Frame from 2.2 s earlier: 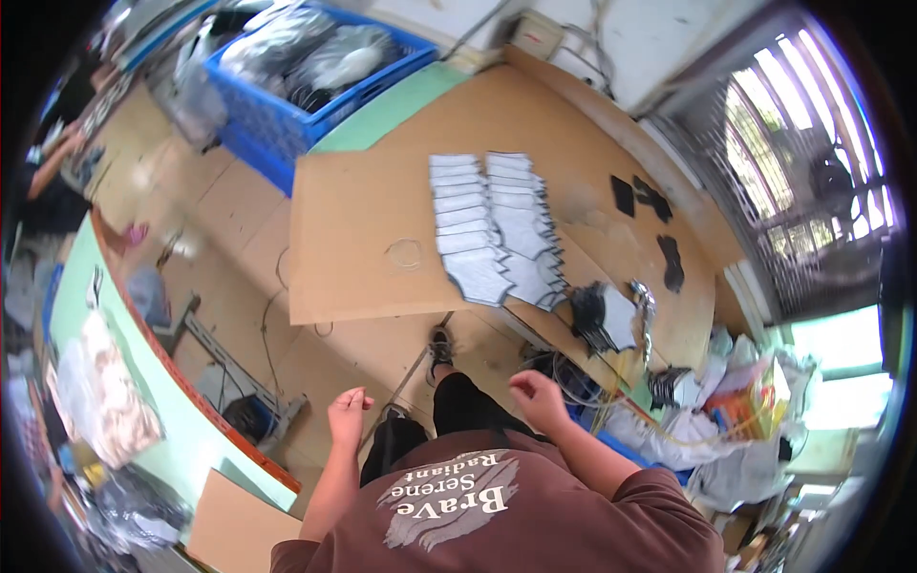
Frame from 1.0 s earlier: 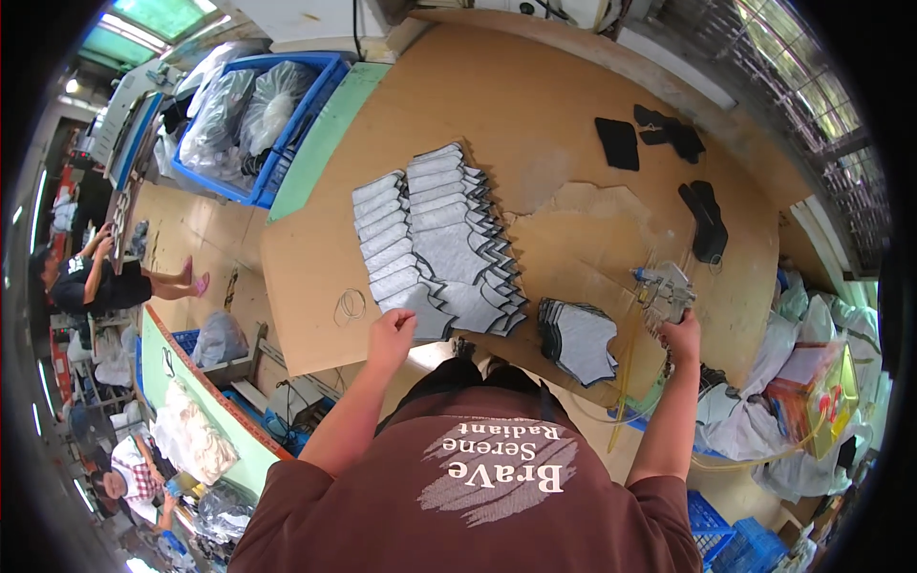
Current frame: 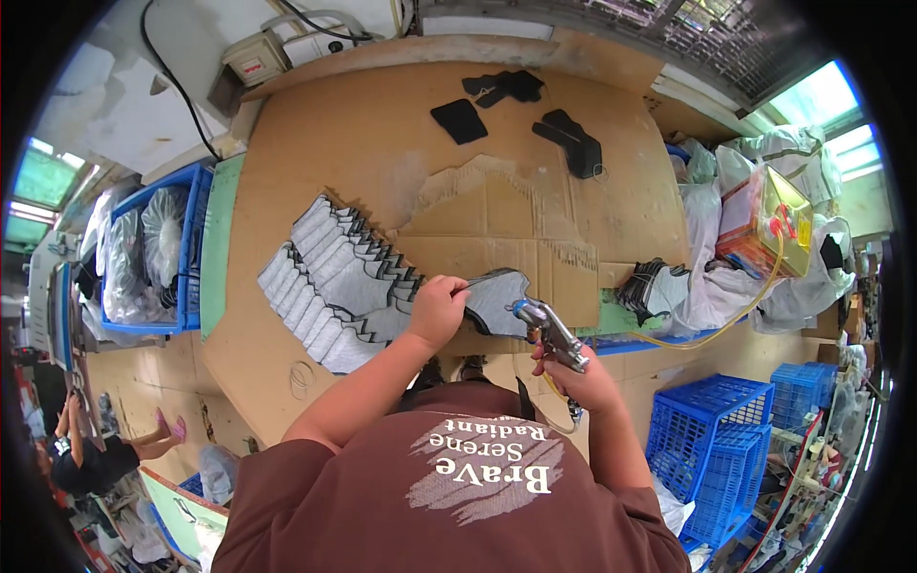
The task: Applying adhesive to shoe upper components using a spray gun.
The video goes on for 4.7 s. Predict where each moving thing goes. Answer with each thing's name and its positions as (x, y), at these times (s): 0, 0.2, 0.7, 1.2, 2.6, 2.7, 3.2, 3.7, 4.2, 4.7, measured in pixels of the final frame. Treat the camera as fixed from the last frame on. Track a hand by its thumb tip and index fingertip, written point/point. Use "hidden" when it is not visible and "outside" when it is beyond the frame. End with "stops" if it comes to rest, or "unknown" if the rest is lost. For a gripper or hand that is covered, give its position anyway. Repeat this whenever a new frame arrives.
metal spray gun: (552, 332) (538, 332) (526, 330) (522, 330) (543, 321) (537, 324) (526, 324) (522, 328) (552, 323) (540, 326)
gray fabric shoe piece: (497, 301) (497, 300) (499, 298) (501, 297) (390, 274) (329, 275) (289, 273) stops
gray fabric shoe piece: hidden hidden hidden hidden (503, 300) (503, 300) (503, 300) (502, 299) (499, 301) (325, 283)
left hand: (465, 294)/(463, 286) (464, 293)/(463, 286) (462, 290)/(461, 285) (461, 289)/(461, 285) (354, 279)/(356, 275) (297, 285)/(298, 281) (270, 274)/(266, 270) (473, 302)/(465, 287) (473, 300)/(465, 288) (298, 294)/(294, 291)
right hand: (548, 369)/(539, 349) (535, 363)/(527, 343) (522, 359)/(518, 345) (518, 356)/(515, 347) (545, 355)/(538, 334) (541, 356)/(532, 334) (532, 361)/(521, 336) (522, 361)/(514, 344) (544, 358)/(537, 337) (543, 364)/(532, 338)

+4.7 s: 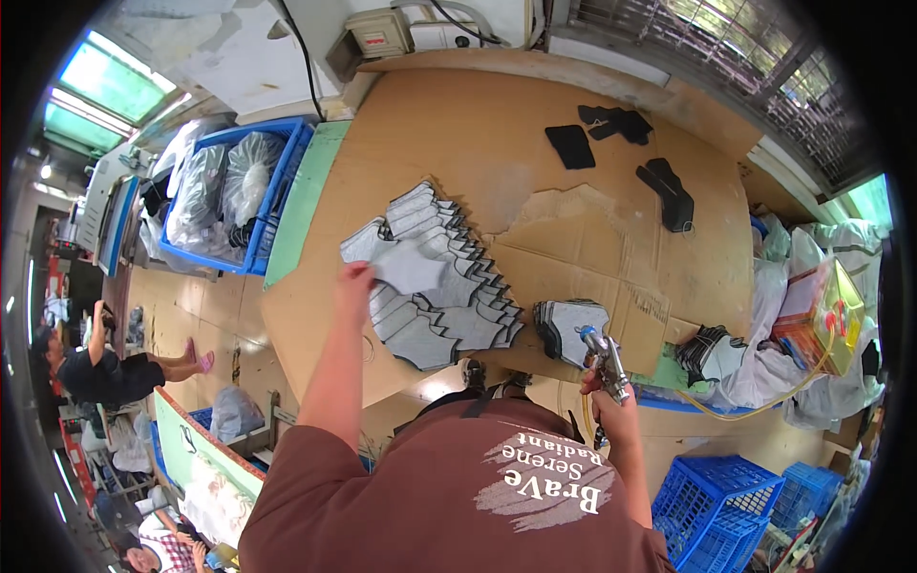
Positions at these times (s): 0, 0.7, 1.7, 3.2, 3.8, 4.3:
gray fabric shoe piece: (407, 266) (371, 261) (371, 261) hidden hidden hidden
gray fabric shoe piece: (576, 328) (576, 328) (462, 276) (369, 270) (369, 270) hidden
gray fabric shoe piece: hidden hidden (577, 329) (572, 330) (570, 329) (391, 285)
left hand: (374, 270)/(371, 266) (482, 295)/(481, 283) (422, 276)/(421, 268) (541, 328)/(550, 302) (543, 319)/(546, 306) (356, 285)/(355, 279)
right hand: (595, 398)/(592, 371) (580, 387)/(578, 370) (595, 394)/(592, 370) stops

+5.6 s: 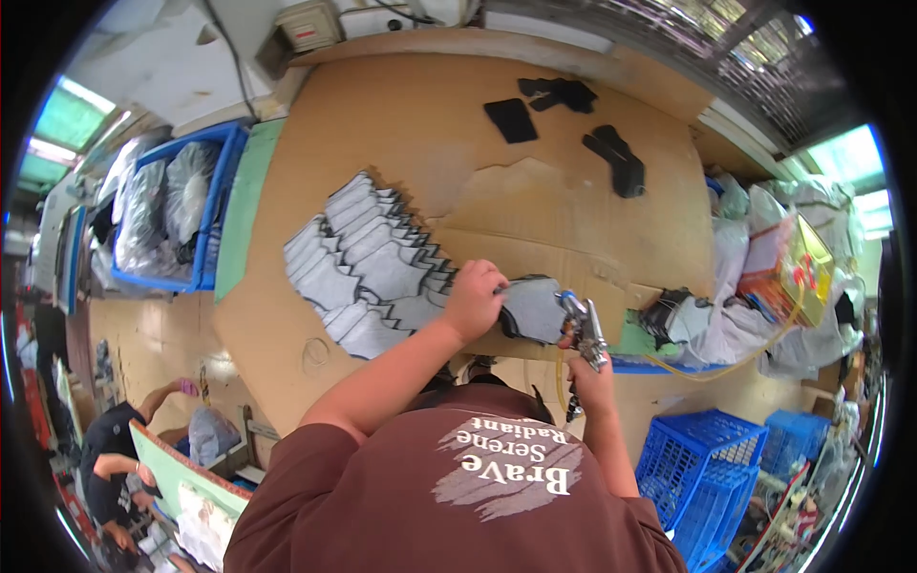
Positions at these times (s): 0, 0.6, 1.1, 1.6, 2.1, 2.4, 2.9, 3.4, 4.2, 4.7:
metal spray gun: (586, 328) (557, 329) (554, 334) (581, 329) (562, 334) (551, 331) (564, 332) (582, 327) (556, 331) (556, 332)
gray fabric shoe piece: (533, 308) (338, 293) (338, 294) (338, 294) hidden hidden hidden hidden hidden hidden
gray fabric shoe piece: hidden (527, 305) (527, 305) (528, 306) (363, 303) (352, 307) (352, 307) (352, 307) hidden hidden
gray fabric shoe piece: hidden hidden hidden hidden (530, 304) (530, 304) (531, 305) (529, 308) (359, 315) (359, 318)
left hand: (503, 299)/(503, 284) (306, 297)/(302, 292) (468, 298)/(463, 278) (498, 301)/(498, 284) (328, 308)/(327, 303) (345, 304)/(338, 292) (503, 313)/(500, 293) (492, 305)/(488, 296) (342, 315)/(334, 306) (500, 309)/(496, 288)
right hand: (570, 361)/(567, 345) (552, 362)/(543, 343) (547, 361)/(542, 350) (569, 360)/(565, 341) (561, 370)/(550, 348) (549, 360)/(543, 350) (559, 362)/(554, 352) (573, 359)/(567, 340) (554, 363)/(544, 343) (552, 362)/(548, 351)

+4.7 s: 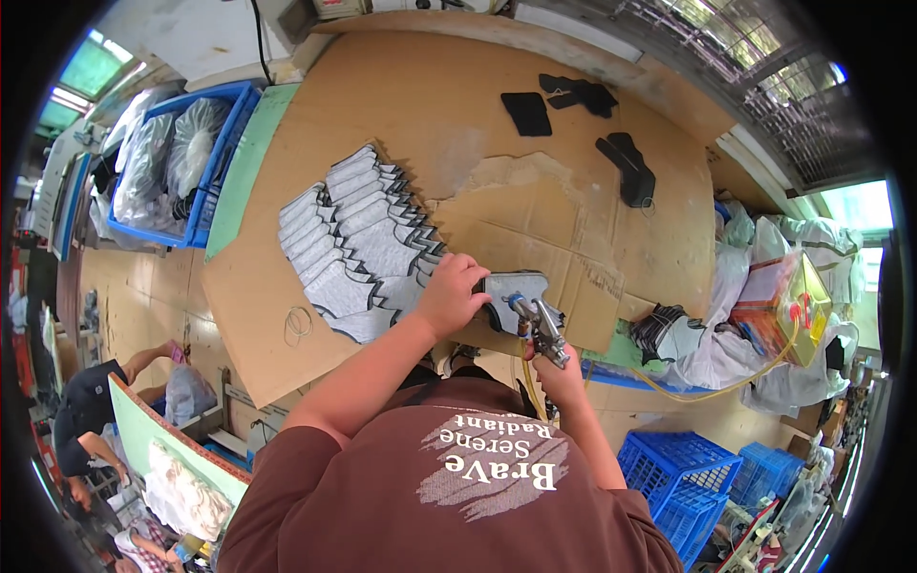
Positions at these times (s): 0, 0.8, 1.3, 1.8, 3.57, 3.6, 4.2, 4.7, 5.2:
gray fabric shoe piece: (514, 299) (389, 297) (354, 304) (354, 304) hidden hidden hidden hidden hidden
gray fabric shoe piece: hidden (513, 296) (513, 296) (512, 296) (359, 306) stops
gray fabric shoe piece: hidden hidden hidden hidden (513, 296) (513, 296) (509, 297) (388, 202) (359, 180)
left hand: (485, 299)/(484, 277) (354, 299)/(351, 293) (348, 298)/(342, 288) (477, 289)/(475, 275) (408, 288)/(407, 282) (428, 286)/(427, 280) (474, 281)/(469, 278) (350, 198)/(347, 198) (394, 219)/(391, 214)

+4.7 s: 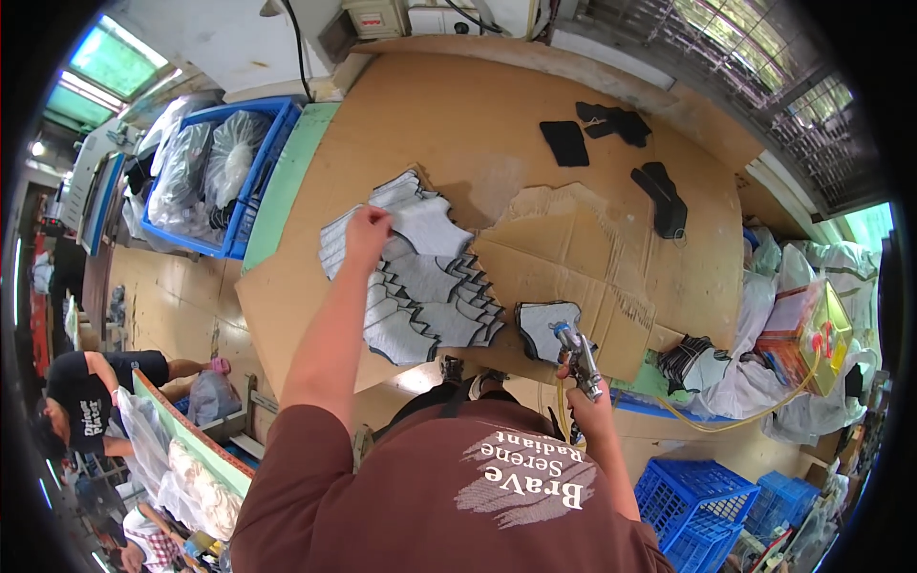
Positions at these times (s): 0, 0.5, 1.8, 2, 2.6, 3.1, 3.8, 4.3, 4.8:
metal spray gun: (579, 358) (565, 362) (572, 362) (567, 363) (560, 360) (588, 360) (566, 361) (556, 356) (565, 354)
gray fabric shoe piece: (428, 226) (400, 204) hidden hidden hidden hidden hidden hidden hidden
gray fabric shoe piece: (546, 327) (546, 327) (420, 229) (402, 218) (401, 218) (401, 218) hidden hidden hidden
gray fabric shoe piece: hidden hidden (547, 325) (547, 325) (549, 325) (544, 326) (401, 231) stops
left hand: (390, 220)/(387, 220) (434, 244)/(430, 239) (386, 228)/(382, 228) (364, 215)/(358, 213) (510, 309)/(511, 300) (511, 306)/(510, 300) (366, 229)/(363, 226) (446, 269)/(442, 266) (519, 309)/(519, 299)
right hand: (572, 396)/(565, 368) (560, 394)/(553, 367) (567, 400)/(560, 378) (560, 395)/(555, 376) (554, 387)/(550, 373) (573, 387)/(573, 366) (560, 397)/(554, 377) (554, 390)/(546, 371) (555, 382)/(551, 367)

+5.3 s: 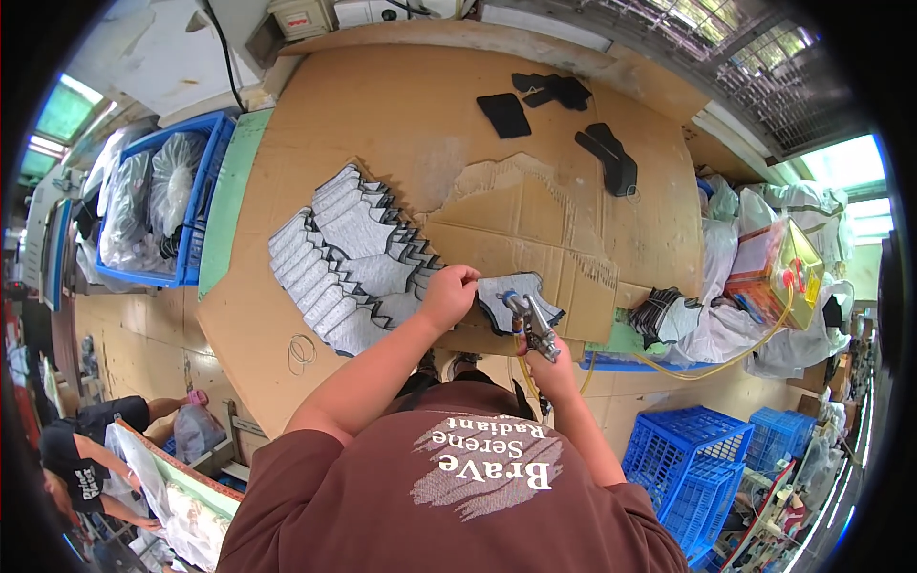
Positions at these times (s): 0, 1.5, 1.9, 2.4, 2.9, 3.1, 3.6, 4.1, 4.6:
metal spray gun: (533, 325) (528, 335) (549, 326) (550, 329) (561, 326) (570, 328) (552, 333) (551, 332) (602, 331)
gray fabric shoe piece: (510, 299) (371, 241) stops
gray fabric shoe piece: hidden (514, 301) (507, 301) (486, 306) (503, 302) (512, 306) (391, 260) (376, 258) (513, 301)
left hand: (475, 286)/(475, 279) (468, 298)/(466, 295) (476, 299)/(467, 292) (451, 292)/(447, 285) (466, 289)/(464, 286) (467, 300)/(466, 295) (350, 264)/(350, 263) (333, 265)/(332, 263) (460, 293)/(458, 290)
right hand: (530, 357)/(523, 342) (528, 363)/(520, 350) (542, 357)/(536, 337) (544, 362)/(535, 338) (553, 363)/(545, 339) (559, 365)/(551, 341) (548, 369)/(539, 346) (547, 369)/(537, 343) (582, 363)/(584, 336)

